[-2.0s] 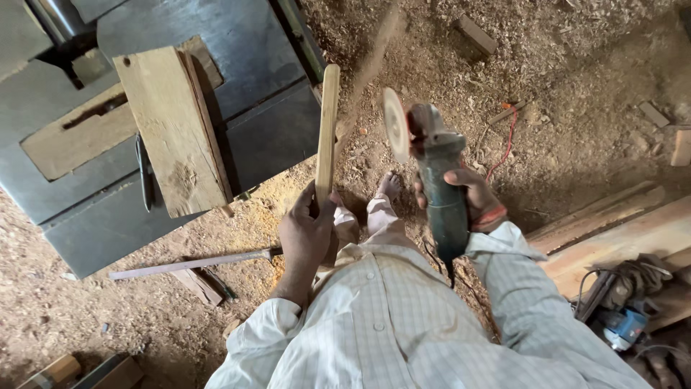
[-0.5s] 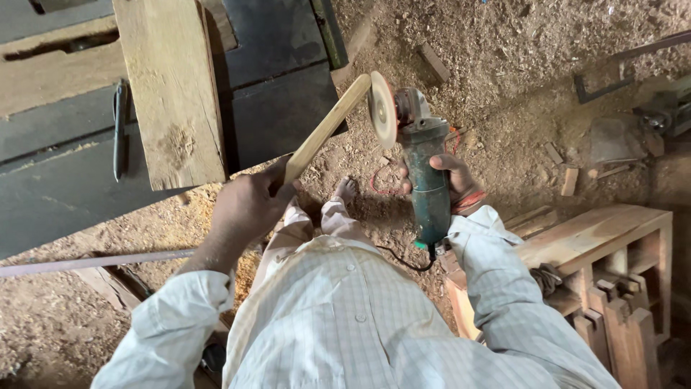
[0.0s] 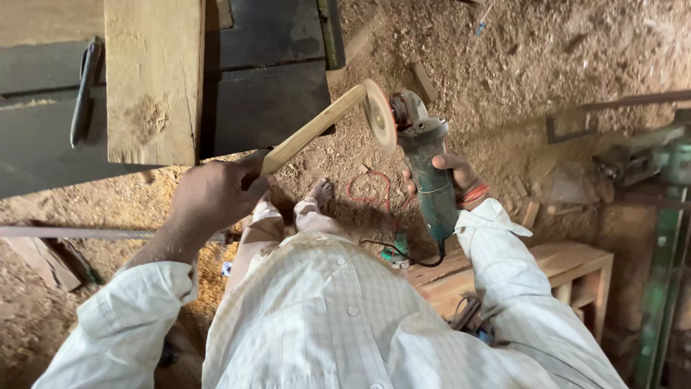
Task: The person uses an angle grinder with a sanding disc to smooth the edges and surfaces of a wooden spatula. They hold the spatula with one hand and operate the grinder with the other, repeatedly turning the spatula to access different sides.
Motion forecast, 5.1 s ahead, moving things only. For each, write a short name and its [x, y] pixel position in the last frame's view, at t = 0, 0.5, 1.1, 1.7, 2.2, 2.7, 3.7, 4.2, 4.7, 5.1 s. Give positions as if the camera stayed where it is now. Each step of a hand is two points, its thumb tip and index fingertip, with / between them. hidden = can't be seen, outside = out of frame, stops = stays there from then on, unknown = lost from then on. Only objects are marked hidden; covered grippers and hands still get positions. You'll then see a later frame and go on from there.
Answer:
wooden spatula: [294, 144] [282, 147] [275, 146] [279, 129] [187, 49] [187, 83] [200, 116] [214, 125] [213, 128] [222, 128]
angle grinder with orange sanding disc: [424, 158] [437, 124] [439, 105] [397, 140] [421, 170] [424, 180] [356, 113] [286, 123] [278, 114] [284, 71]
left hand: [267, 184]/[265, 156] [262, 185]/[259, 157] [254, 179]/[250, 152] [262, 176]/[253, 148] [205, 63]/[210, 64] [187, 125]/[183, 134] [201, 199]/[218, 201] [205, 200]/[219, 213] [202, 202]/[219, 212] [208, 202]/[221, 209]
right hand: [434, 158]/[402, 155] [444, 124]/[408, 114] [441, 105]/[408, 103] [407, 142]/[382, 140] [427, 176]/[399, 160] [430, 188]/[404, 174] [343, 153]/[343, 105] [290, 162]/[279, 94] [286, 154]/[270, 85] [289, 119]/[277, 47]

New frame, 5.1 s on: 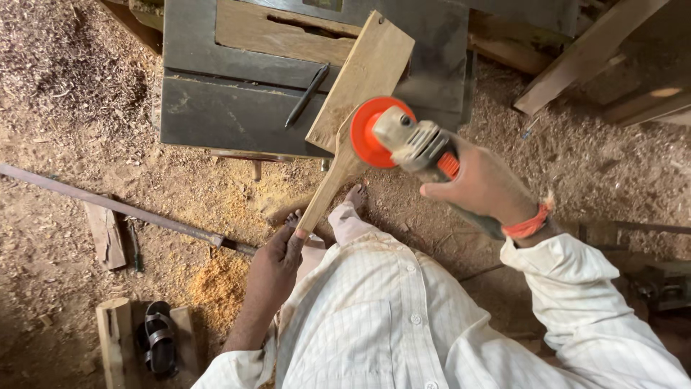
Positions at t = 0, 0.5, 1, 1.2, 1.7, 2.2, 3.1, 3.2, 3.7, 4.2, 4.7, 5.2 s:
wooden spatula: [337, 173] [330, 185] [329, 181] [331, 183] [327, 162] [333, 158] [328, 163] [330, 160] [325, 180] [335, 161] [324, 162] [321, 164]
angle grinder with orange sanding disc: [432, 153] [410, 172] [413, 177] [416, 199] [411, 203] [429, 162] [413, 188] [426, 170] [404, 172] [439, 129] [467, 175] [425, 166]
left hand: [304, 233]/[303, 242] [303, 233]/[304, 243] [302, 233]/[303, 243] [303, 232]/[301, 241] [299, 226]/[303, 232] [302, 226]/[307, 236] [301, 229]/[306, 235] [300, 229]/[304, 234] [299, 231]/[301, 231] [300, 232]/[301, 227] [277, 225]/[270, 242] [275, 225]/[269, 243]
right hand: [424, 191]/[429, 133] [405, 205]/[405, 143] [412, 213]/[411, 155] [413, 234]/[410, 171] [409, 238]/[412, 173] [420, 200]/[426, 142] [407, 224]/[414, 155] [418, 206]/[426, 139] [406, 211]/[404, 143] [429, 166]/[439, 121] [445, 211]/[459, 168] [418, 203]/[425, 140]

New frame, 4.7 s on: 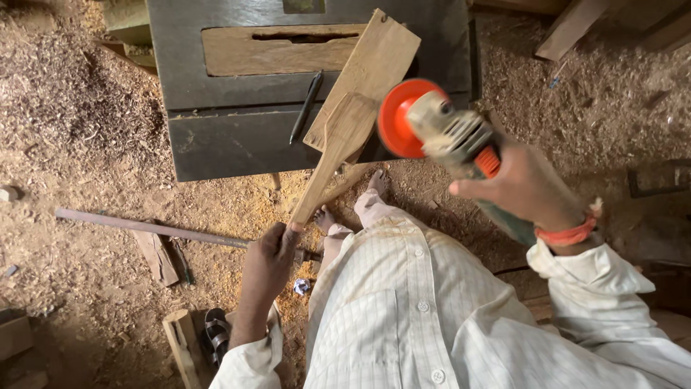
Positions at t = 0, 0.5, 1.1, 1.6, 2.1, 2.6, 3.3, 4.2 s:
wooden spatula: [329, 162] [327, 164] [322, 168] [325, 166] [355, 148] [371, 126] [328, 137] [381, 52]
angle grinder with orange sanding disc: [471, 148] [426, 148] [406, 161] [482, 137] [536, 221] [522, 253] [566, 251] [557, 244]
short rectangular wooden board: [363, 86] [363, 86] [363, 86] [363, 86] [363, 86] [363, 86] [363, 86] [393, 51]
left hand: [296, 231]/[293, 247] [293, 231]/[292, 248] [290, 230]/[288, 244] [295, 229]/[277, 241] [347, 206]/[349, 210] [397, 173]/[407, 172] [301, 175]/[277, 180] [402, 91]/[397, 23]
right hand: [454, 189]/[463, 143] [425, 186]/[422, 122] [413, 197]/[407, 126] [469, 172]/[473, 151] [514, 236]/[524, 211] [504, 268]/[511, 249] [564, 265]/[545, 243] [554, 253]/[547, 231]

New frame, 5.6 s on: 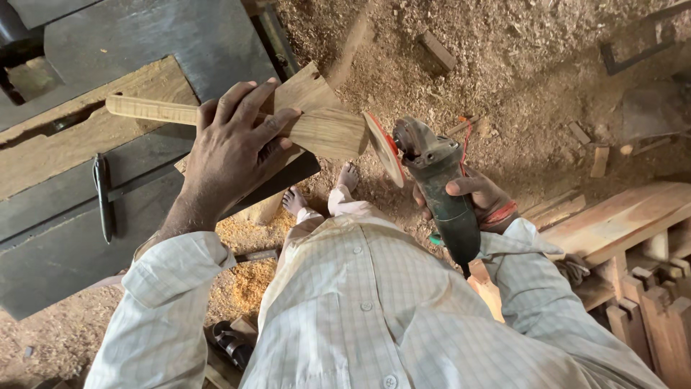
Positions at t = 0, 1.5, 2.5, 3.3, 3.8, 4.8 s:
wooden spatula: [243, 120] [257, 118] [244, 115] [229, 108] [224, 103] [230, 110]
angle grinder with orange sanding disc: [437, 178] [418, 191] [414, 194] [421, 194] [412, 206] [429, 212]
left hand: [293, 146]/[294, 114] [295, 131]/[289, 95] [287, 132]/[289, 101] [277, 137]/[285, 107] [258, 118]/[251, 86] [250, 118]/[234, 87]
right hand: [450, 186]/[410, 173] [425, 198]/[398, 181] [426, 199]/[391, 188] [432, 199]/[398, 184] [421, 216]/[398, 198] [437, 220]/[415, 202]

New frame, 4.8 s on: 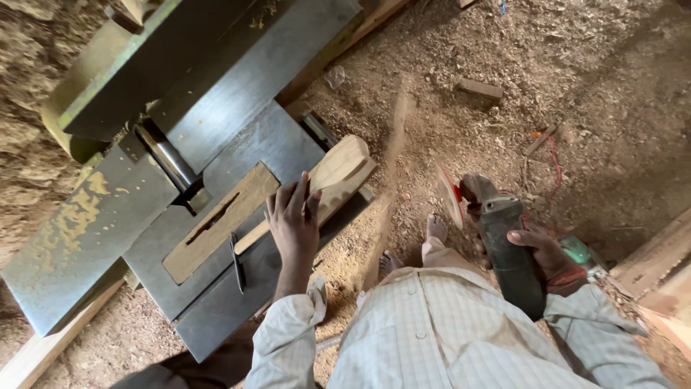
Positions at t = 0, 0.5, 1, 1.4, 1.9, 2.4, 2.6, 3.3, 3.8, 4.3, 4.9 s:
wooden spatula: [306, 191] [318, 198] [332, 203] [350, 208] [356, 229] [364, 214] [365, 215] [362, 219] [364, 215] [358, 224] [365, 215]
angle grinder with orange sanding disc: [500, 229] [515, 222] [516, 208] [499, 199] [421, 225] [447, 169] [460, 145] [417, 184] [423, 156] [413, 183] [411, 162]
left hand: [320, 193]/[306, 175] [320, 211]/[301, 198] [298, 245]/[269, 236] [337, 266]/[334, 280] [350, 273]/[344, 275] [349, 278]/[343, 272] stops
right hand: [509, 235]/[484, 224] [525, 228]/[495, 221] [521, 216]/[493, 203] [497, 225]/[491, 191] [435, 255]/[409, 196] [455, 206]/[435, 157] [463, 181]/[454, 146] [430, 219]/[404, 159] [433, 188]/[415, 124] [427, 222]/[407, 178] [421, 198]/[401, 135]

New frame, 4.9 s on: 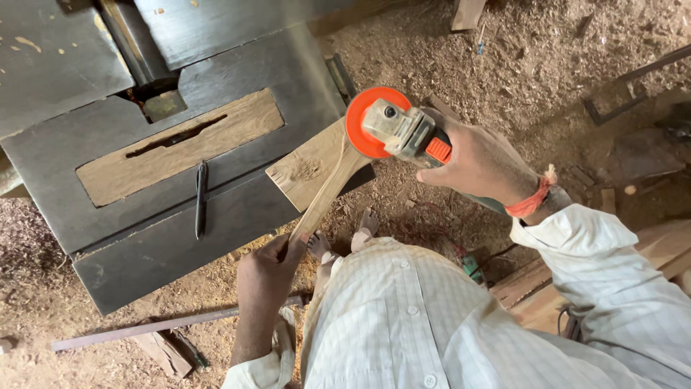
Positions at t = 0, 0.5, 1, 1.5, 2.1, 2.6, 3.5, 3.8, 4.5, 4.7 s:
angle grinder with orange sanding disc: [421, 138] [430, 124] [412, 160] [429, 137] [438, 154] [438, 155] [418, 160] [430, 143] [430, 146] [421, 150]
left hand: [300, 241]/[291, 236] [300, 241]/[293, 237] [298, 238]/[292, 235] [300, 243]/[295, 240] [300, 242]/[292, 240] [301, 241]/[294, 243] [302, 239]/[294, 246] [302, 241]/[292, 247] stops
right hand: [419, 177]/[420, 109] [424, 160]/[436, 86] [415, 201]/[404, 146] [426, 174]/[428, 111] [434, 196]/[431, 148] [435, 193]/[432, 124] [419, 200]/[411, 129] [429, 182]/[429, 117] [425, 187]/[428, 110] [419, 191]/[421, 115]

